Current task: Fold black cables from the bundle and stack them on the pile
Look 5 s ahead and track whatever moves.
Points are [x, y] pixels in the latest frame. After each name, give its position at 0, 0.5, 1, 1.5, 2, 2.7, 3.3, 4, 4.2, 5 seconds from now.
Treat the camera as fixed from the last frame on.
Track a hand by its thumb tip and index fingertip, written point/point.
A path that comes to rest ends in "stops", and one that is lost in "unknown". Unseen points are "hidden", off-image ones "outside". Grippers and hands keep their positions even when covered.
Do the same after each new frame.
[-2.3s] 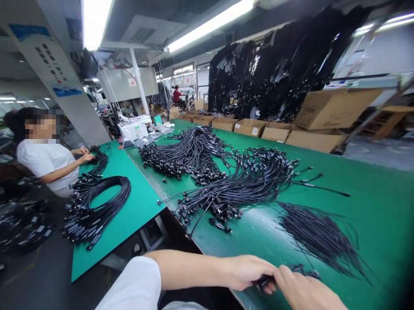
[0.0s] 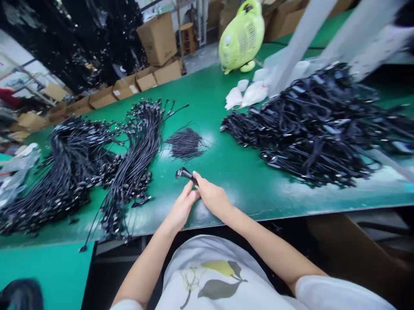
black cable: hidden hidden [114, 202] [103, 185] [147, 217] [160, 204] [164, 203] [177, 211] [177, 212] [162, 199]
left hand: [196, 193]/[197, 181] [129, 197]/[123, 188] [115, 205]/[117, 192] [68, 287]/[81, 277] [137, 229]/[152, 223] [163, 211]/[170, 210] [158, 206]/[167, 207] [178, 209]/[184, 218] [180, 203]/[186, 214] [163, 203]/[168, 210]

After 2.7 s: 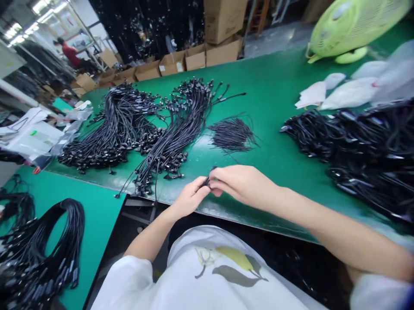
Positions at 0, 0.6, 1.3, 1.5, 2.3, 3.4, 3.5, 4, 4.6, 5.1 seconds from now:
black cable: [208, 181] [211, 182] [224, 194] [222, 194] [204, 177] hidden hidden hidden [218, 167] [213, 193]
black twist tie: hidden hidden hidden hidden [239, 158] hidden hidden hidden [218, 170] [214, 190]
left hand: [212, 188]/[215, 190] [204, 182]/[208, 187] [228, 191]/[227, 202] [226, 187]/[231, 200] [205, 181]/[206, 190] [210, 191]/[209, 176] [212, 194]/[211, 177] [217, 199]/[222, 186] [216, 173]/[221, 167] [211, 176]/[217, 185]
right hand: [213, 186]/[216, 188] [215, 165]/[215, 171] [215, 164]/[216, 166] [217, 162]/[217, 165] [237, 162]/[238, 161] [214, 194]/[208, 192] [216, 195]/[213, 194] [224, 201]/[226, 205] [220, 168]/[223, 178] [214, 193]/[222, 204]

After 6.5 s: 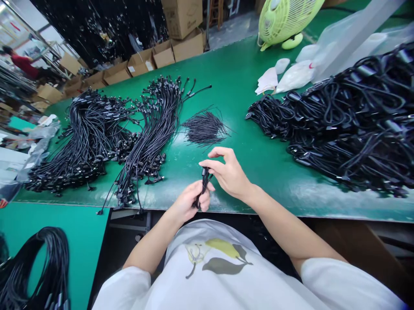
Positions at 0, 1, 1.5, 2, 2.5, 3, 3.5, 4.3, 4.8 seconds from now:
black cable: [204, 185] [214, 167] hidden hidden hidden hidden hidden hidden hidden
black cable: hidden hidden hidden [137, 183] [95, 165] [80, 156] [157, 174] [143, 156] [173, 179]
left hand: [202, 181]/[209, 187] [209, 175]/[212, 189] [162, 180]/[164, 175] [140, 193]/[144, 196] [50, 238]/[62, 244] outside/[11, 254] [128, 190]/[139, 194] [111, 172]/[115, 166] [159, 181]/[167, 185]

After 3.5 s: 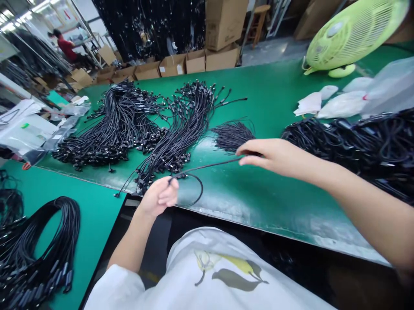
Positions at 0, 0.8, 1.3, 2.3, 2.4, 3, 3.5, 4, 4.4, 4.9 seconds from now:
black cable: [197, 169] [185, 148] [213, 177] [229, 195] [232, 207] [229, 198] [205, 176] [204, 174] [235, 193] [224, 178]
left hand: [169, 177]/[178, 184] [150, 156]/[155, 151] [202, 176]/[205, 181] [236, 203]/[236, 206] [236, 200]/[235, 216] [230, 195]/[233, 204] [205, 167]/[209, 172] [207, 168]/[209, 172] [237, 187]/[239, 199] [230, 182]/[227, 189]
right hand: [237, 159]/[236, 156] [246, 167]/[238, 162] [214, 171]/[216, 168] [229, 169]/[217, 169] [228, 170]/[218, 177] [232, 165]/[224, 177] [214, 178]/[218, 168] [214, 182]/[213, 182] [244, 156]/[235, 167] [265, 147]/[265, 151]

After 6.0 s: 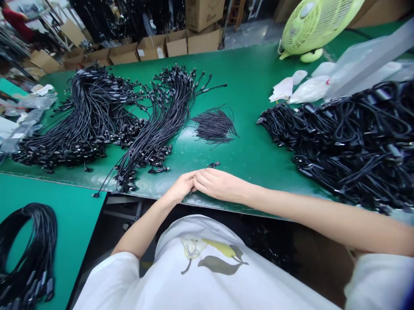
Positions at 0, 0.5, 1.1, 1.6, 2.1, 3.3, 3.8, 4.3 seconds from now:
black cable: [202, 178] [202, 173] [210, 162] [201, 177] [210, 173] [269, 153] hidden hidden
left hand: [205, 178]/[209, 175] [204, 174]/[207, 170] [202, 177]/[209, 185] [198, 172]/[201, 176] [214, 178]/[212, 172] unknown
right hand: [203, 184]/[196, 184] [205, 176]/[207, 179] [210, 162]/[212, 173] [205, 174]/[204, 178] [214, 178]/[215, 185] [269, 159]/[266, 150] [360, 106]/[396, 90] [259, 129]/[262, 117]

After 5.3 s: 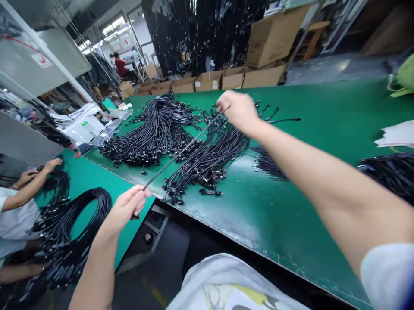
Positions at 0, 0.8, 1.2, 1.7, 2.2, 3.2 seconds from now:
black cable: [184, 150] [241, 172] [258, 174] [257, 180] [277, 201] [297, 235]
left hand: [146, 194]/[148, 198] [207, 174]/[216, 175] [239, 184]/[242, 192] [221, 178]/[224, 183] [271, 195]/[274, 207] [300, 234]/[298, 250]
right hand: [221, 100]/[216, 107] [332, 188]/[319, 187] [332, 212]/[322, 218] [304, 245]/[315, 257] [291, 195]/[287, 199] [297, 197]/[276, 201]

